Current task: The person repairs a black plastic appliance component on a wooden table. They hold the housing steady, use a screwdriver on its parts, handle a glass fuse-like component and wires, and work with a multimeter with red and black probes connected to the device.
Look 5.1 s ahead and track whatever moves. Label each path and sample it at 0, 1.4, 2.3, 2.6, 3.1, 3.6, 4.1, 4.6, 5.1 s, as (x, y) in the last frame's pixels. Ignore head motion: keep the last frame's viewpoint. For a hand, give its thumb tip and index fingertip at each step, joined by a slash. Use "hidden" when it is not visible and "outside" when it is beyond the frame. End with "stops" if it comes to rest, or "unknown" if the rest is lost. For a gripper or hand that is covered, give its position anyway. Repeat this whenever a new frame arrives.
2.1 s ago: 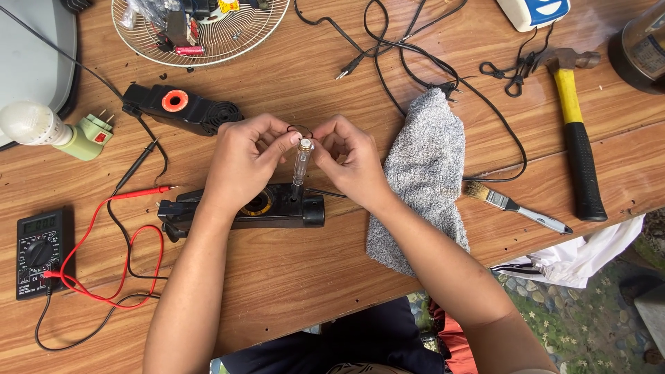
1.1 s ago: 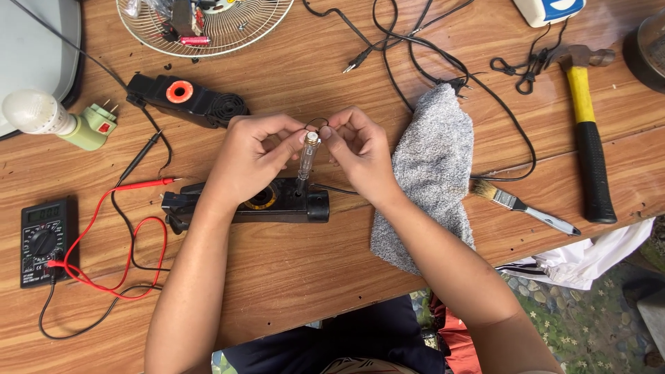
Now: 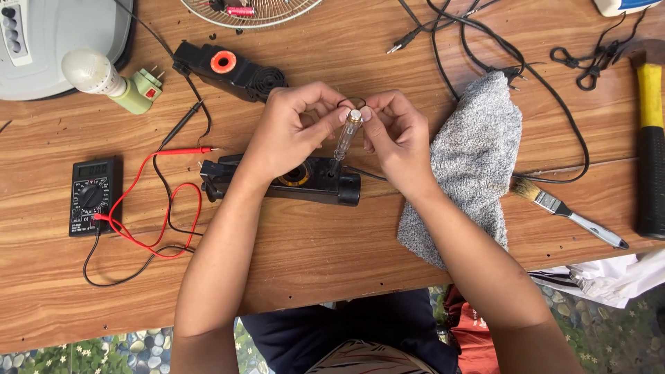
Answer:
thin black wire loop: (351, 102) (339, 112) (346, 105) (345, 110) (351, 107) (352, 105) (351, 105) (349, 107) (328, 99)
left hand: (344, 113)/(348, 110) (337, 118)/(336, 124) (342, 119)/(343, 122) (342, 119)/(342, 132) (347, 123)/(348, 114) (344, 119)/(349, 122) (343, 120)/(345, 117) (342, 125)/(343, 119) (329, 114)/(326, 110)
right hand: (367, 111)/(363, 109) (349, 124)/(348, 123) (361, 119)/(359, 118) (361, 115)/(358, 112) (369, 112)/(360, 113) (363, 115)/(360, 115) (359, 114)/(355, 118) (355, 117)/(350, 120) (373, 134)/(370, 108)

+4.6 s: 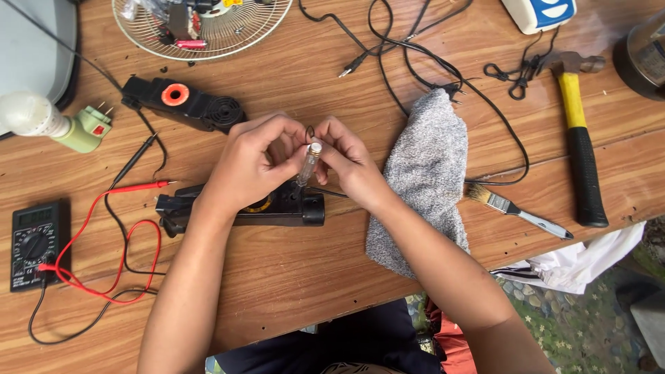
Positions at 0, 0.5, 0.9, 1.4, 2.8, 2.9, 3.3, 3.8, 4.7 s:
clear-handled tester screwdriver: (308, 167) (301, 155) (304, 153) (305, 171) (318, 151) (320, 150) (319, 152) (317, 156) (328, 157)
thin black wire loop: (310, 132) (289, 127) (298, 142) (301, 146) (309, 129) (311, 127) stops
left hand: (304, 150)/(305, 145) (291, 141)/(287, 137) (298, 157)/(297, 154) (297, 161)/(297, 160) (301, 126)/(308, 121) (303, 125)/(307, 118) (302, 126)/(304, 119) (306, 137)/(304, 120) (301, 138)/(298, 128)
right hand: (317, 140)/(313, 143) (334, 158)/(330, 132) (306, 164)/(315, 138) (302, 179)/(311, 151) (339, 119)/(337, 100) (329, 129)/(324, 116) (330, 130)/(326, 128) (326, 129)/(322, 127) (327, 124)/(327, 121)

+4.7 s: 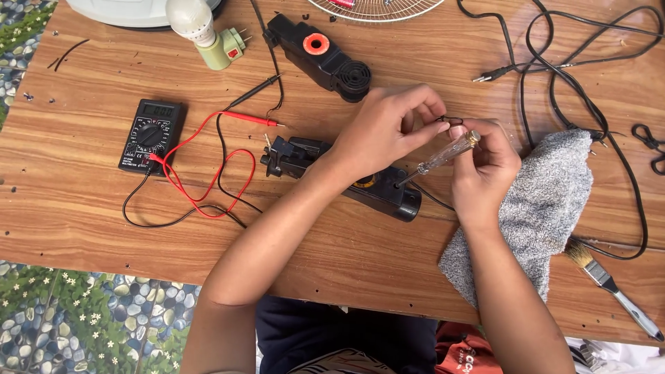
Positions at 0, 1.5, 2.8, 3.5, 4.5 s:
left hand: (436, 128)/(440, 117) (443, 138)/(445, 133) (442, 133)/(433, 140) (433, 120)/(422, 133) (439, 125)/(460, 109)
right hand: (458, 123)/(458, 120) (465, 124)/(455, 121) (446, 133)/(450, 138) (416, 134)/(434, 125) (460, 118)/(458, 112)

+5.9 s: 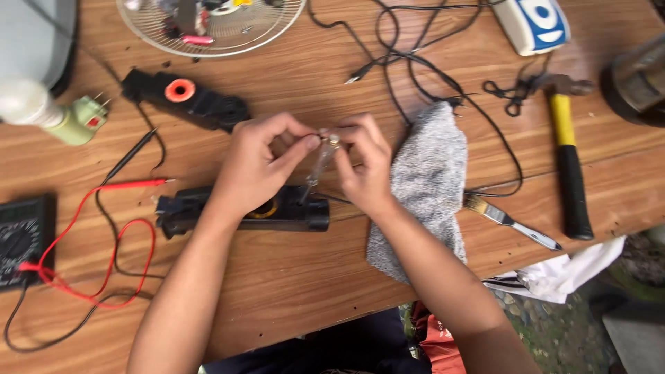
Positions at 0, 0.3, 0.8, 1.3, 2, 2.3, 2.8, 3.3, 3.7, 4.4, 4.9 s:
left hand: (314, 141)/(315, 142) (312, 140)/(313, 138) (311, 136)/(312, 140) (312, 147)/(310, 146) (303, 133)/(302, 134) (296, 127)/(309, 115) (304, 135)/(306, 129) (300, 133)/(309, 136) (299, 134)/(302, 139) (303, 136)/(303, 143) (302, 143)/(303, 147)
right hand: (334, 136)/(326, 136) (330, 137)/(322, 137) (323, 141)/(320, 136) (326, 140)/(323, 142) (338, 129)/(332, 127) (347, 124)/(338, 127) (336, 125)/(328, 126) (328, 131)/(325, 128) (324, 135)/(322, 138) (316, 143)/(319, 144) (324, 136)/(323, 138)

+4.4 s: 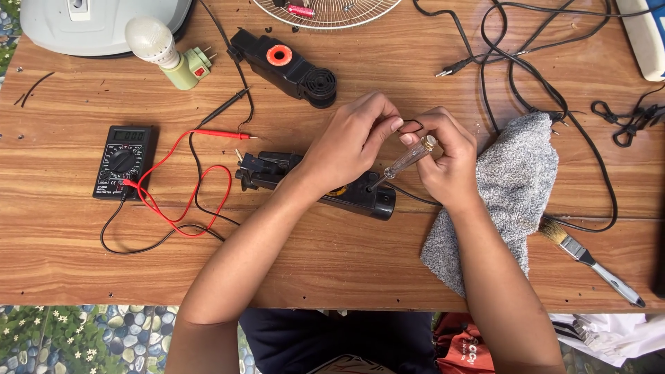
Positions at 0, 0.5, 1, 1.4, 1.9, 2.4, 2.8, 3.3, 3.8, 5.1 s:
clear-handled tester screwdriver: (406, 160) (408, 160) (411, 159) (412, 159) (410, 160) (410, 160) (409, 159) (400, 147) stops
thin black wire loop: (410, 126) (414, 124) (412, 118) (410, 118) (421, 111) (412, 111) (398, 85) (418, 124) (407, 115) (408, 117)
left hand: (397, 120)/(394, 127) (395, 126)/(394, 131) (396, 116)/(395, 122) (397, 112)/(400, 117) (395, 116)/(405, 111) (391, 117)/(394, 114) (376, 96)/(380, 99) (393, 108)/(405, 110) (386, 102)/(397, 104) (387, 102)/(395, 106)
right hand: (403, 131)/(406, 132) (413, 124)/(412, 127) (429, 118)/(422, 111) (429, 116)/(423, 121) (444, 110)/(435, 114) (435, 112)/(429, 108) (417, 162)/(401, 142) (401, 144)/(392, 145) (400, 144)/(393, 148) (401, 145)/(398, 140)

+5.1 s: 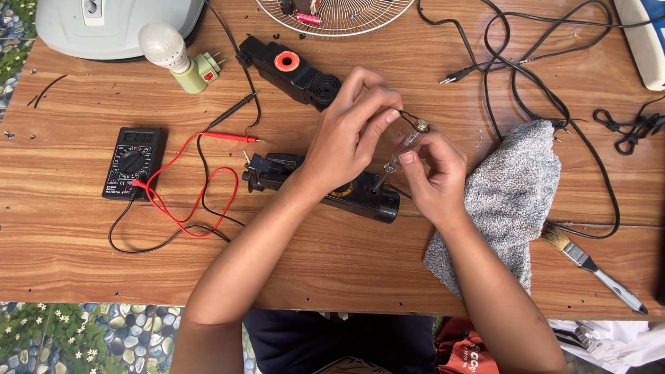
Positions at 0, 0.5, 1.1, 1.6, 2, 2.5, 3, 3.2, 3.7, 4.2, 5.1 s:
thin black wire loop: (412, 121) (413, 127) (402, 119) (401, 117) (406, 123) (405, 126) (406, 122) (403, 128) (406, 128) (408, 126) (392, 133)
left hand: (392, 106)/(399, 110) (393, 110)/(404, 112) (388, 110)/(393, 107) (392, 122)/(398, 103) (395, 114)/(399, 127) (394, 119)/(405, 116) (396, 114)/(402, 117) (397, 116)/(395, 132) (394, 121)/(389, 136) (401, 119)/(406, 117) (394, 135)/(395, 121)
right hand: (406, 149)/(403, 144) (432, 142)/(428, 123) (411, 135)/(420, 123) (413, 131)/(420, 120) (412, 133)/(413, 119) (411, 135)/(412, 120) (406, 130)/(408, 113) (408, 131)/(408, 118) (411, 132)/(407, 120) (414, 131)/(411, 118) (411, 140)/(409, 125)

